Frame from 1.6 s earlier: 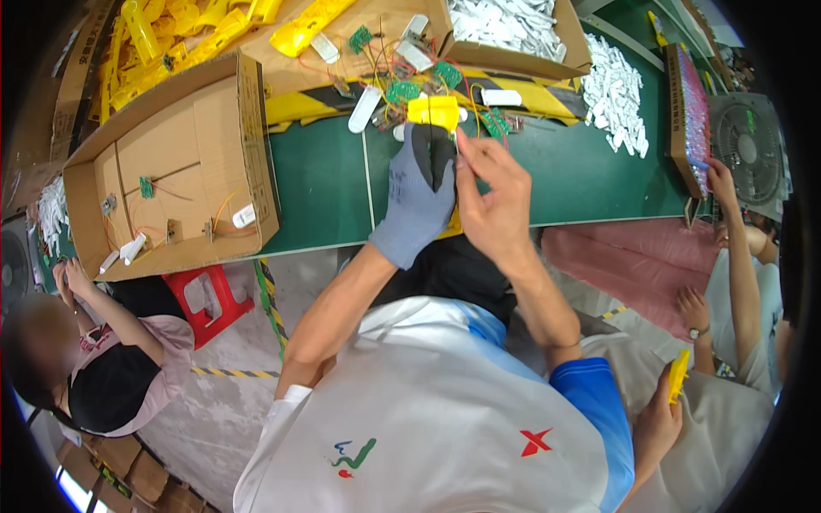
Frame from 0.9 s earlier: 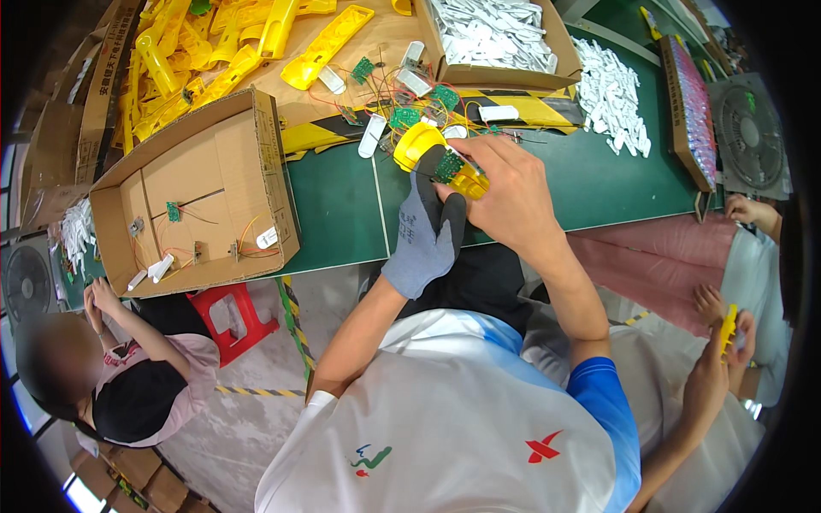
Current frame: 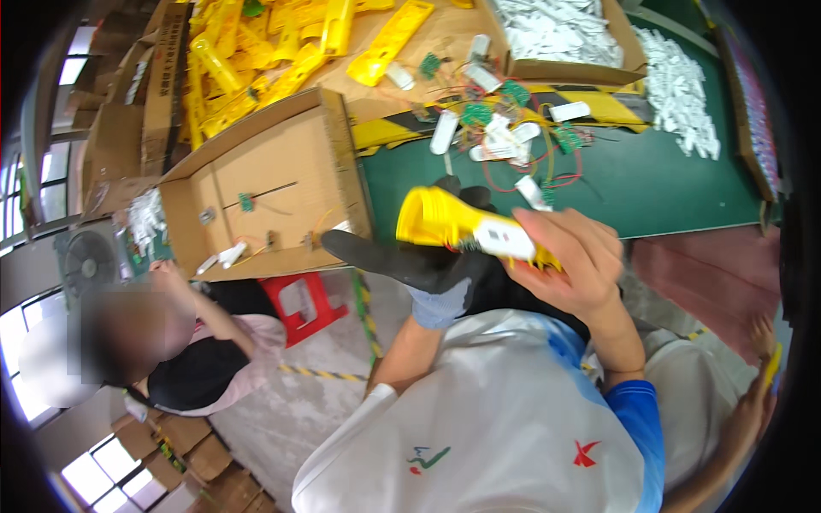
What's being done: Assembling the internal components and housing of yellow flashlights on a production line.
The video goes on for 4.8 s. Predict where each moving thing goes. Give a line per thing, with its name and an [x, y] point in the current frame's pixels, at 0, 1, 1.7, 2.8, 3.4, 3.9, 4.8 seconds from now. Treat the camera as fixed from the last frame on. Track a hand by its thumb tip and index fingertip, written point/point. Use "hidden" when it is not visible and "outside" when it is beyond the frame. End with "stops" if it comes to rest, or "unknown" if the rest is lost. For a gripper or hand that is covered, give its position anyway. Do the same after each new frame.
yellow flashlight housing with circuit board: [475, 231] [455, 247] [697, 100] [710, 121] stops
yellow flashlight housing half: [390, 42] [390, 42] [390, 42] [351, 59] [474, 335] [451, 305] [394, 262]
green circuit board wired to white battery: [570, 112] [570, 112] [570, 112] [570, 112] [571, 114] [595, 140] [483, 243]
left hand: [479, 240]/[435, 193] [458, 264]/[413, 182] [489, 266]/[492, 232] [330, 132]/[287, 23] [480, 358]/[504, 311] [475, 335]/[464, 305] [442, 260]/[410, 220]
right hand: [517, 245]/[527, 205] [483, 305]/[488, 237] [697, 114]/[706, 113] [605, 116]/[607, 115] [566, 115]/[576, 106] [635, 113]/[614, 95] [500, 269]/[487, 225]

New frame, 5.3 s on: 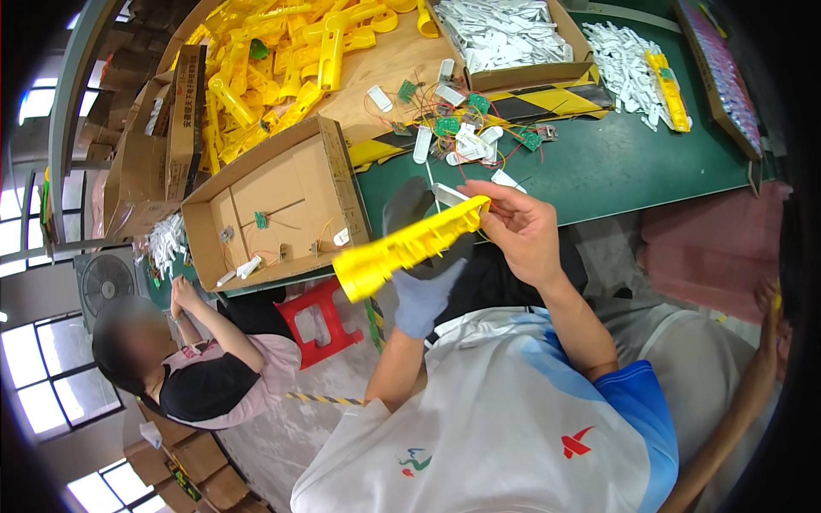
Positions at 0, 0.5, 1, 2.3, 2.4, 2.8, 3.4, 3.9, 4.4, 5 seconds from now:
yellow flashlight housing half: [410, 244] [391, 212] [398, 222] [413, 171] [431, 186] [438, 184] [458, 210] [469, 215] [476, 217] [483, 223]
green circuit board wired to white battery: [452, 198] [441, 191] hidden [502, 205] [497, 202] [484, 208] [495, 207] [476, 194] [478, 194] [483, 200]
left hand: [464, 254]/[411, 213] [435, 210]/[387, 191] [448, 208]/[410, 190] [428, 208]/[392, 161] [441, 219]/[398, 164] [469, 220]/[436, 182] [465, 219]/[456, 186] [448, 202]/[471, 196] [464, 201]/[478, 198] [467, 209]/[479, 200]
right hand: [479, 217]/[466, 186] [471, 214]/[465, 191] [467, 206]/[463, 188] [516, 193]/[491, 190] [514, 190]/[484, 188] [498, 180]/[480, 204] [509, 220]/[510, 204] [487, 196]/[484, 188] [488, 200]/[491, 181] [495, 204]/[486, 182]

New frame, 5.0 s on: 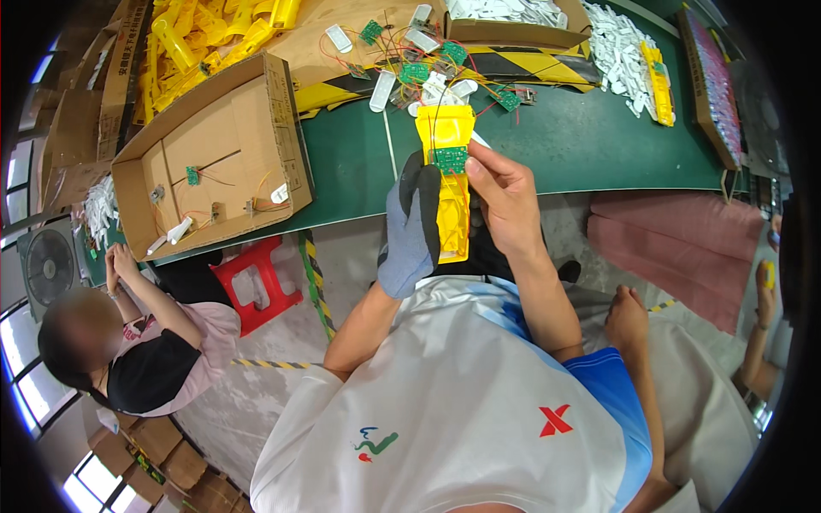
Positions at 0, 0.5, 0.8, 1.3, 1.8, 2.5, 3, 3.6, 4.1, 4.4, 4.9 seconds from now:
yellow flashlight housing half: [449, 185] [451, 174] [448, 167] [448, 162] [447, 158] [452, 163] [446, 169] [452, 169] [462, 168] stops
green circuit board wired to white battery: [450, 159] [454, 157] [448, 146] [445, 147] [440, 137] [449, 137] [441, 140] [445, 145] [462, 145] stops
small white plastic switch plate: hidden hidden hidden hidden [629, 94] [552, 116] [482, 150] [464, 135] [467, 145] [472, 148] [479, 146]
left hand: [434, 167]/[447, 159] [436, 167]/[442, 150] [452, 150]/[453, 139] [445, 163]/[444, 145] [440, 140]/[435, 122] [451, 138]/[454, 129] [456, 152]/[448, 128] [445, 160]/[432, 133] [441, 159]/[441, 130] [454, 158]/[454, 132] [461, 152]/[461, 134]
right hand: [465, 166]/[455, 140] [469, 165]/[466, 138] [468, 157]/[464, 131] [474, 153]/[467, 134] [622, 89]/[628, 87] [553, 125]/[555, 103] [470, 155]/[468, 131] [464, 151]/[463, 126] [470, 164]/[468, 139] [472, 168]/[471, 139] [481, 162]/[481, 140]

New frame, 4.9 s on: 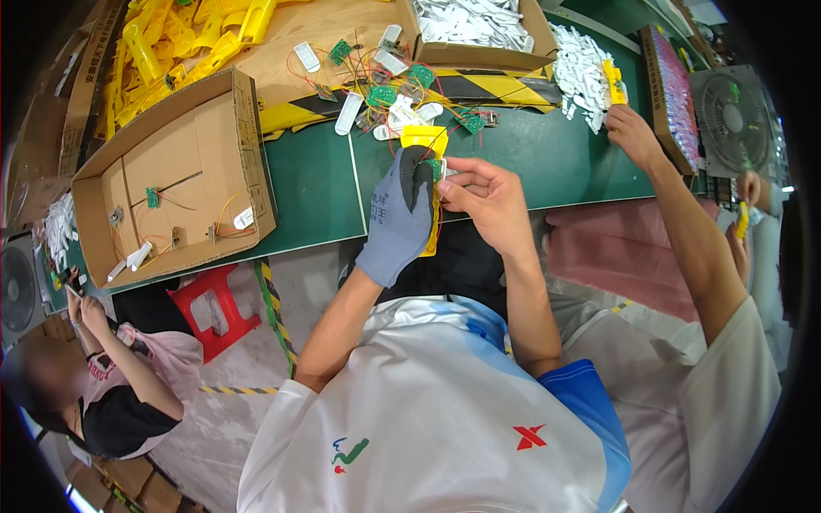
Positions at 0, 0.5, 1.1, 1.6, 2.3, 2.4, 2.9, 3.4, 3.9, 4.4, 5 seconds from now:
yellow flashlight housing half: [430, 192] [427, 190] [428, 180] [501, 152] [629, 102] [629, 102] [629, 102] [629, 102] [629, 102] hidden hidden
yellow flashlight housing half: [258, 17] [258, 17] [258, 17] [258, 17] [258, 17] [258, 17] outside [291, 155] [292, 133] [326, 163] [359, 188]
green circuit board wired to white battery: [432, 169] [433, 171] [436, 176] [507, 149] [633, 88] [633, 88] [633, 88] [633, 88] hidden hidden hidden
green circuit board wired to white battery: [450, 169] [450, 169] [450, 169] [450, 169] [450, 169] [450, 169] [455, 186] outside [436, 148] [434, 211] [452, 241]
left hand: [426, 175]/[426, 158] [428, 178]/[425, 156] [426, 188]/[426, 165] [438, 205]/[445, 187] [323, 8]/outside outside outside [308, 166]/[281, 135] [314, 155]/[287, 122] [362, 181]/[344, 135] [422, 226]/[385, 154]
right hand: [446, 185]/[445, 164] [442, 192]/[439, 166] [443, 192]/[442, 167] [486, 188]/[493, 130] [593, 113]/[598, 108] [537, 126]/[537, 124] [448, 189]/[456, 167] [444, 2]/[439, 3] [446, 159]/[430, 144] [426, 194]/[420, 157] [465, 194]/[413, 184]

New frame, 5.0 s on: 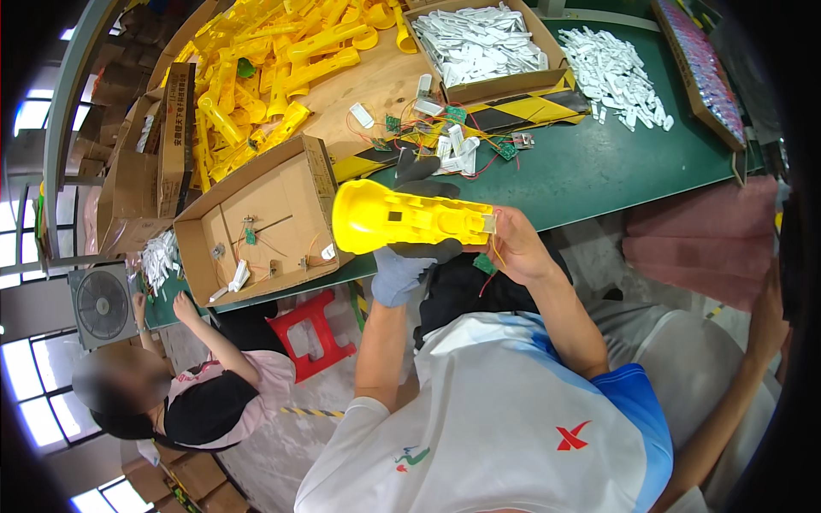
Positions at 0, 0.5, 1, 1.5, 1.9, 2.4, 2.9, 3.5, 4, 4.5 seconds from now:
yellow flashlight housing half: [413, 218] [422, 221] [392, 176] [350, 158] [451, 195] [457, 195] [466, 196] stops
green circuit board wired to white battery: [486, 253] [484, 266] [509, 256] [523, 225] [478, 177] [462, 188] [471, 190] [460, 183] [467, 178] [469, 182]
left hand: [462, 243]/[425, 188] [461, 248]/[430, 195] [402, 191]/[393, 150] [364, 168]/[347, 130] [457, 201]/[449, 173] [464, 194]/[463, 176] [474, 201]/[468, 181] [483, 210]/[474, 188] [478, 200]/[469, 182] [476, 201]/[468, 183]
right hand: [497, 211]/[457, 209] [501, 229]/[464, 206] [496, 241]/[485, 207] [515, 250]/[512, 213] [487, 175]/[484, 172] [481, 181]/[469, 176] [488, 191]/[482, 181] [476, 183]/[477, 178] [483, 177]/[482, 173] [485, 180]/[486, 178]

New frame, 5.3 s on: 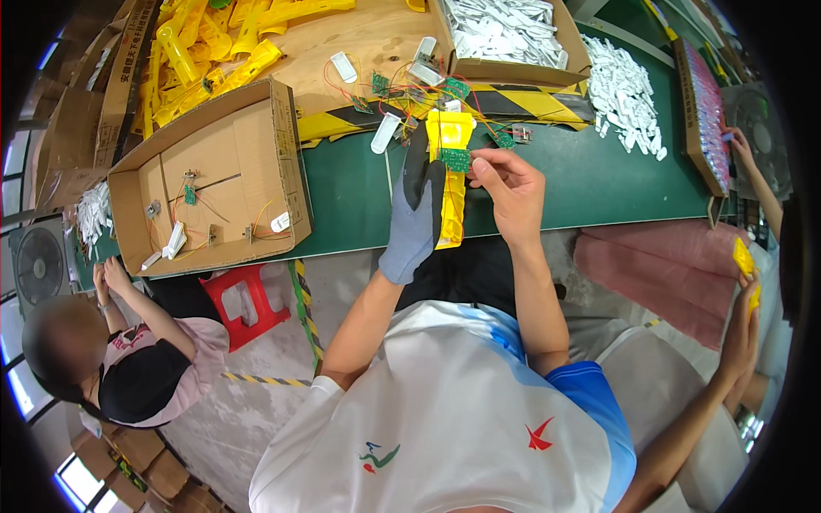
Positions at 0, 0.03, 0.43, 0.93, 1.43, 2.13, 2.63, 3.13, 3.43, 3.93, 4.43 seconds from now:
green circuit board wired to white battery: [455, 159] [454, 161] [454, 159] [448, 158] [435, 160] [438, 168] [445, 162] [457, 167] stops
small white plastic switch plate: hidden hidden hidden hidden hidden [627, 130] [470, 176] [469, 166] [469, 172] [468, 175] [461, 173]
left hand: [438, 174]/[442, 163] [436, 173]/[440, 162] [440, 171]/[440, 159] [434, 169]/[436, 154] [417, 175]/[411, 153] [449, 175]/[435, 145] [455, 177]/[444, 145] [448, 178]/[446, 157] [452, 178]/[448, 158] stops
right hand: [474, 166]/[472, 155] [474, 167]/[472, 154] [473, 163]/[468, 154] [462, 164]/[459, 144] [455, 167]/[449, 145] [625, 128]/[634, 127] [479, 172]/[472, 157] [468, 179]/[470, 150] [468, 188]/[466, 158] [467, 191]/[465, 165] [464, 191]/[462, 164]

